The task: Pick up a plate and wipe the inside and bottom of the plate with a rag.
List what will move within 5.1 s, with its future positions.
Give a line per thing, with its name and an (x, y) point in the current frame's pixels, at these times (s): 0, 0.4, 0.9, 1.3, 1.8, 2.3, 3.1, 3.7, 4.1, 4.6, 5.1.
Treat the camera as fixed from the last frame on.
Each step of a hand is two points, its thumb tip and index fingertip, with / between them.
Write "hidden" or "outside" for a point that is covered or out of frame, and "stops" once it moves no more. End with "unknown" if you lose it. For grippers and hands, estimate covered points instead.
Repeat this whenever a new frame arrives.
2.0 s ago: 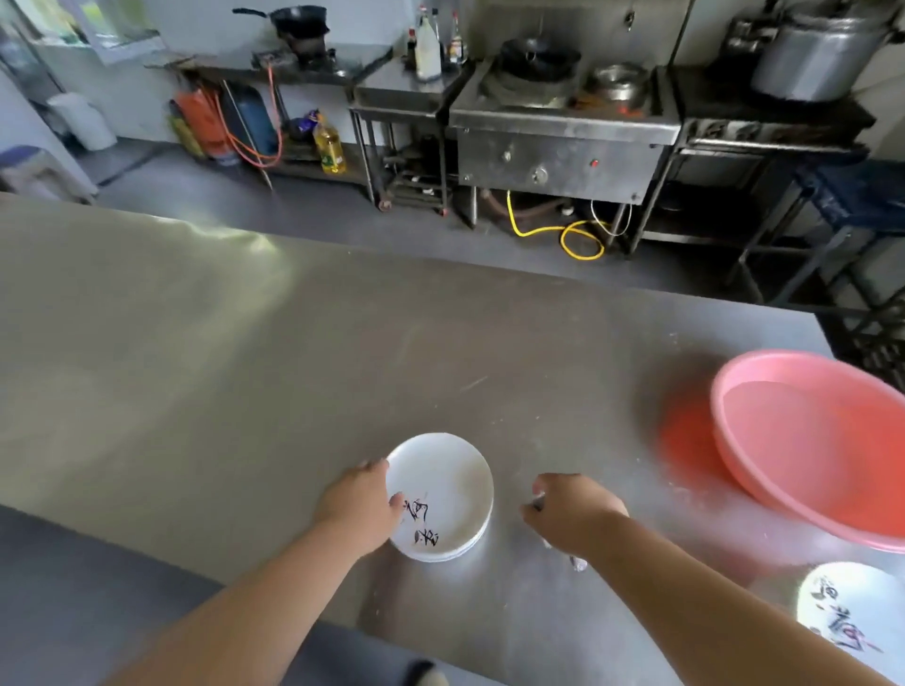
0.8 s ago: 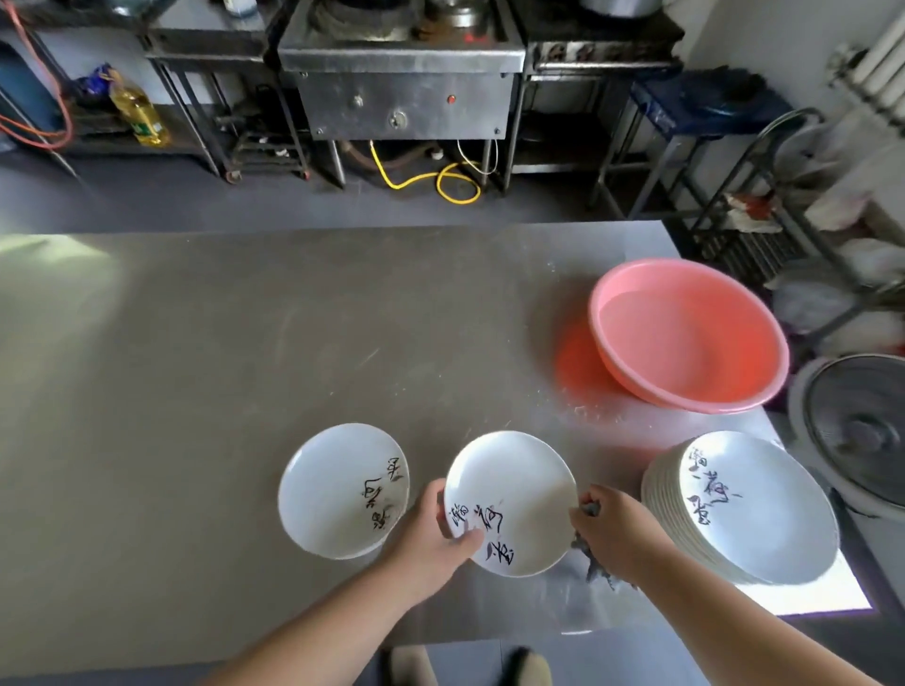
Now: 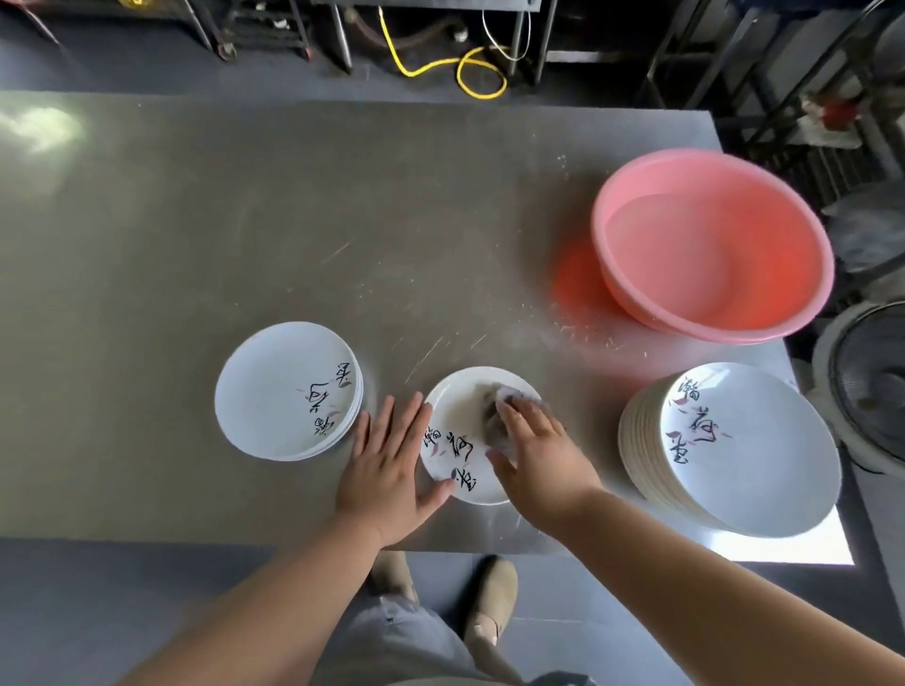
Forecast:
white plate with calligraphy: (481, 434) (482, 435) (480, 435) (484, 437) (484, 438) (483, 438) (487, 435) (486, 430) (481, 426) (494, 448) (498, 443)
gray rag: (505, 417) (510, 392) (512, 395) (539, 416) (530, 381) (539, 407) (547, 428) (535, 456) (537, 449) (541, 414) (552, 427)
right hand: (487, 446)/(503, 392) (456, 443)/(484, 379) (455, 453)/(486, 399) (509, 492)/(515, 416) (476, 431)/(509, 369) (483, 469)/(513, 401) (486, 491)/(512, 433) (472, 535)/(488, 469) (471, 536)/(487, 460) (498, 466)/(514, 407) (506, 488)/(524, 430)

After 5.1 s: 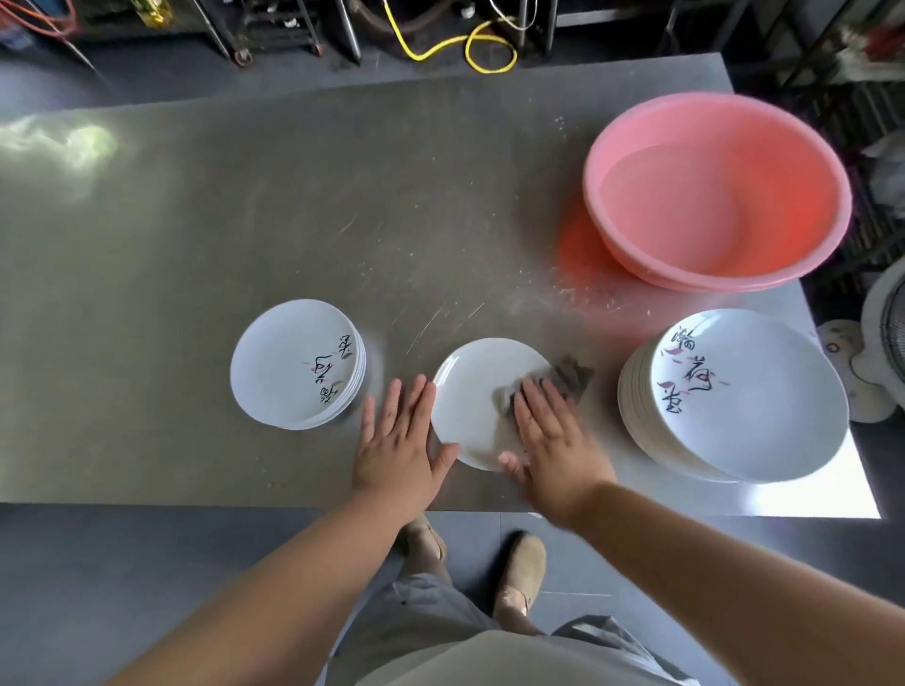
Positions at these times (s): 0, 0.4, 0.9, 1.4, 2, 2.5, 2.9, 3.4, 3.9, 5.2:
white plate with calligraphy: (495, 405) (495, 391) (496, 392) (494, 356) (463, 273) (471, 215) (461, 178) (297, 160) (136, 81) (92, 48)
gray rag: (547, 386) (555, 379) (559, 414) (555, 407) (563, 264) (571, 188) outside outside outside outside
left hand: (451, 439)/(425, 382) (470, 441)/(423, 395) (441, 411)/(413, 402) (405, 336)/(444, 378) (389, 267)/(403, 218) (380, 213)/(392, 140) (356, 170)/(379, 77) (129, 83)/outside outside outside
right hand: (502, 446)/(522, 392) (513, 437)/(530, 383) (579, 412)/(560, 414) (565, 343)/(557, 361) (593, 261)/(570, 189) (491, 367)/(510, 200) (471, 119)/outside outside outside outside

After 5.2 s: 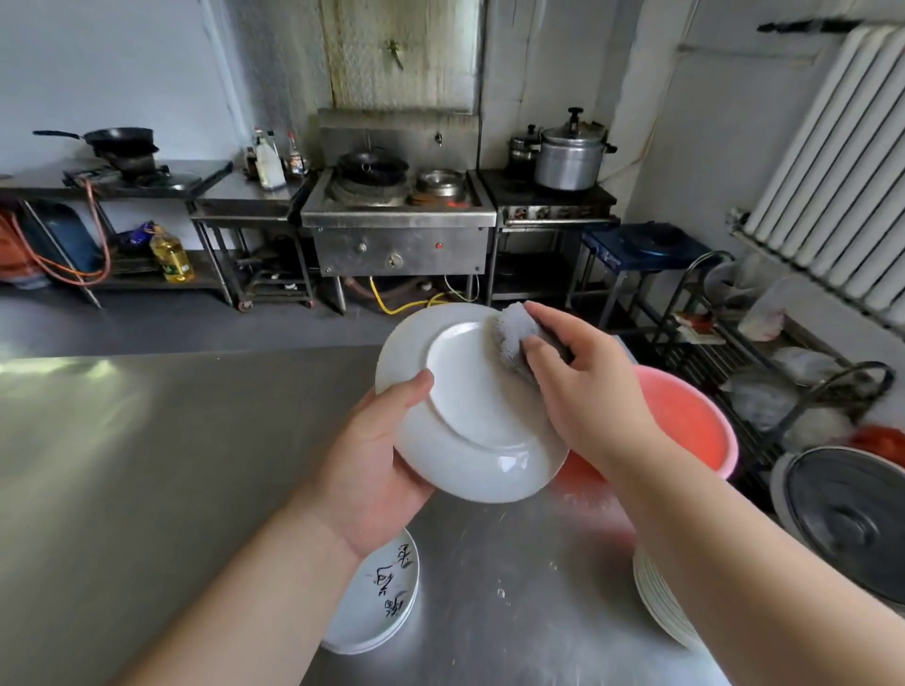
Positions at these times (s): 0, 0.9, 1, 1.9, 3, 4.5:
white plate with calligraphy: (474, 402) (467, 416) (474, 439) (529, 427) (769, 485) (729, 568)
gray rag: (520, 337) (522, 353) (506, 366) (590, 371) (896, 496) (828, 560)
left hand: (438, 381)/(459, 355) (413, 395)/(453, 375) (419, 405)/(454, 384) (482, 401)/(517, 381) (724, 457)/(746, 447) (696, 560)/(680, 512)
right hand: (529, 338)/(522, 302) (530, 367)/(522, 316) (518, 372)/(500, 328) (606, 387)/(585, 337) (887, 454)/(830, 472) (799, 532)/(781, 524)

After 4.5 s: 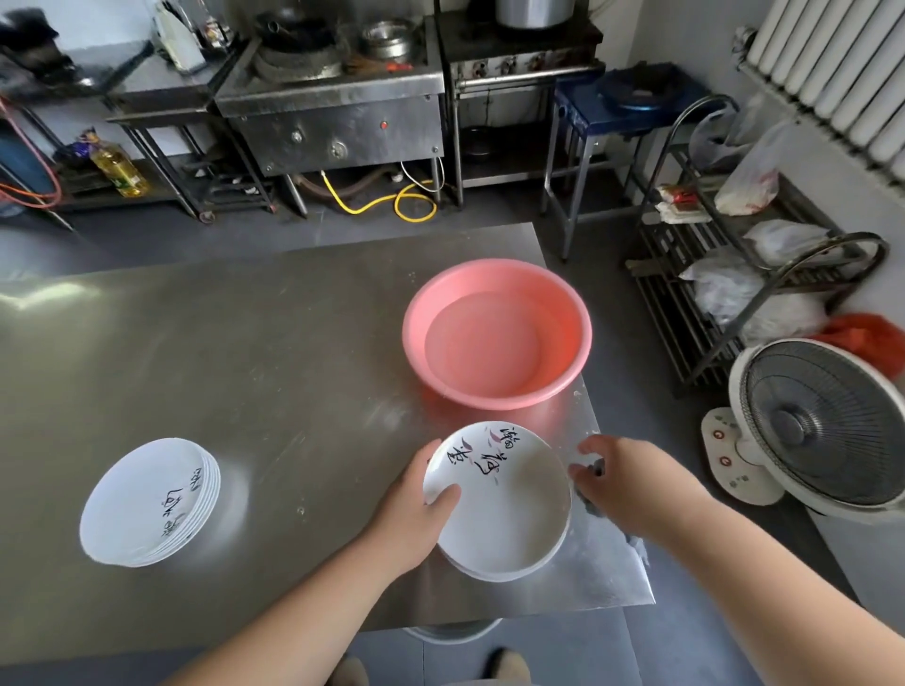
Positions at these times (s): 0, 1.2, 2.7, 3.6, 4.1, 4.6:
white plate with calligraphy: (144, 501) (134, 499) (303, 515) (310, 515) stops
gray rag: (601, 491) (214, 505) (372, 569) (330, 510) (288, 510) (284, 511)
left hand: (453, 490)/(451, 439) (83, 518)/(66, 536) (264, 549)/(253, 516) (288, 567)/(270, 497) stops
right hand: (574, 461)/(571, 450) (193, 474)/(211, 473) (360, 521)/(365, 531) (298, 592)/(315, 520) (256, 593)/(277, 520) (257, 590)/(270, 520)

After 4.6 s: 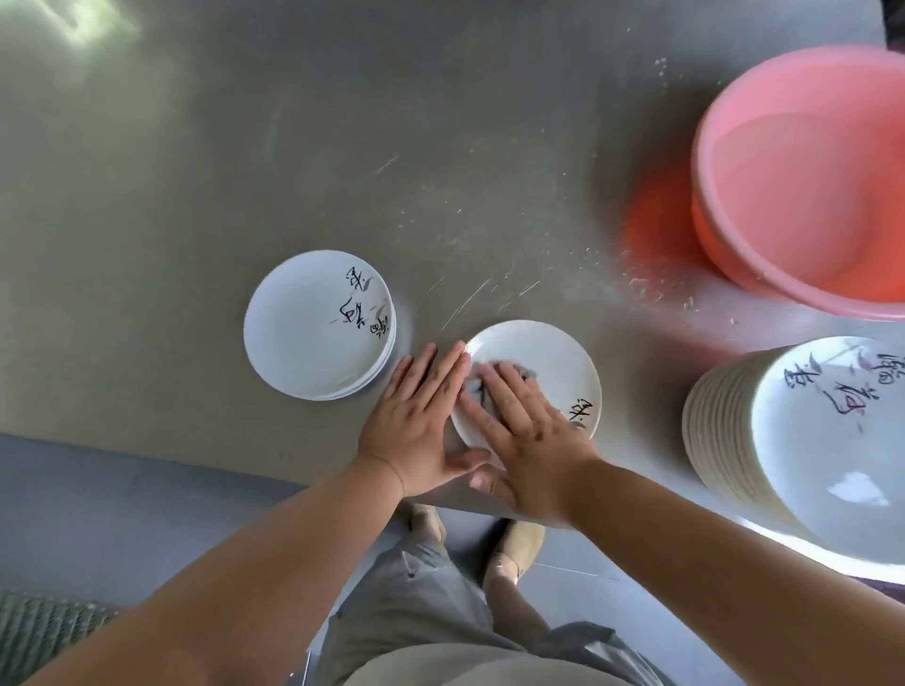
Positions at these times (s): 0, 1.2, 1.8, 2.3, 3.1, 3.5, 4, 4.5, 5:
white plate with calligraphy: (526, 393) (523, 401) (524, 399) (527, 402) (540, 411) (550, 397) (548, 383) (530, 394) (544, 413)
gray rag: (495, 383) (591, 380) (585, 370) (579, 371) (583, 426) (601, 400) (564, 442) (584, 444) (610, 452)
left hand: (487, 449)/(458, 354) (483, 449)/(464, 358) (483, 449)/(465, 358) (509, 475)/(459, 410) (525, 479)/(475, 410) (487, 433)/(487, 382) (509, 450)/(492, 400) (500, 434)/(483, 419) (458, 360)/(492, 418)
right hand: (470, 470)/(473, 389) (532, 440)/(566, 372) (536, 428)/(561, 363) (543, 419)/(556, 351) (540, 492)/(551, 419) (551, 454)/(569, 387) (544, 505)/(536, 439) (574, 537)/(558, 466) (596, 400)/(605, 431)

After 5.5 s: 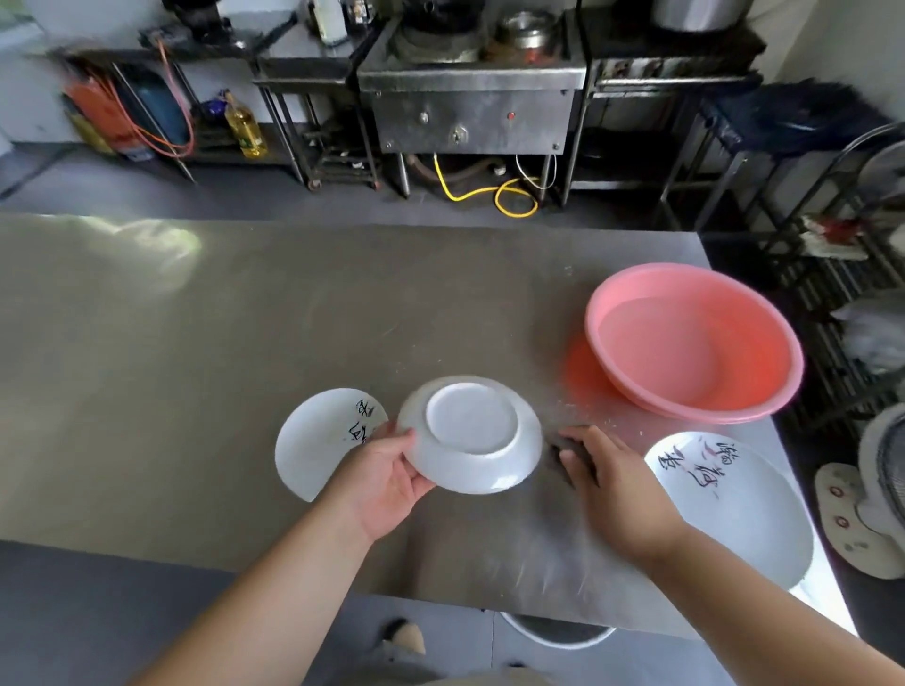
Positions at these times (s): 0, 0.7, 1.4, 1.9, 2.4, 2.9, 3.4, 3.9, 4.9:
white plate with calligraphy: (470, 433) (404, 306) (339, 290) (303, 281) (297, 225) (249, 214) (280, 222) (320, 210) (398, 267)
gray rag: (570, 453) (443, 266) (395, 221) (366, 237) (348, 235) (369, 193) (385, 201) (424, 160) (494, 218)
left hand: (421, 437)/(428, 412) (341, 311)/(373, 273) (266, 286)/(315, 248) (227, 279)/(282, 240) (214, 243)/(259, 192) (168, 213)/(260, 181) (236, 225)/(300, 196) (246, 185)/(321, 177) (334, 222)/(405, 218)
right hand: (567, 450)/(556, 440) (441, 269)/(464, 211) (392, 212)/(409, 165) (350, 229)/(408, 176) (334, 241)/(394, 154) (351, 202)/(402, 115) (367, 202)/(416, 127) (408, 174)/(434, 89) (490, 209)/(518, 150)

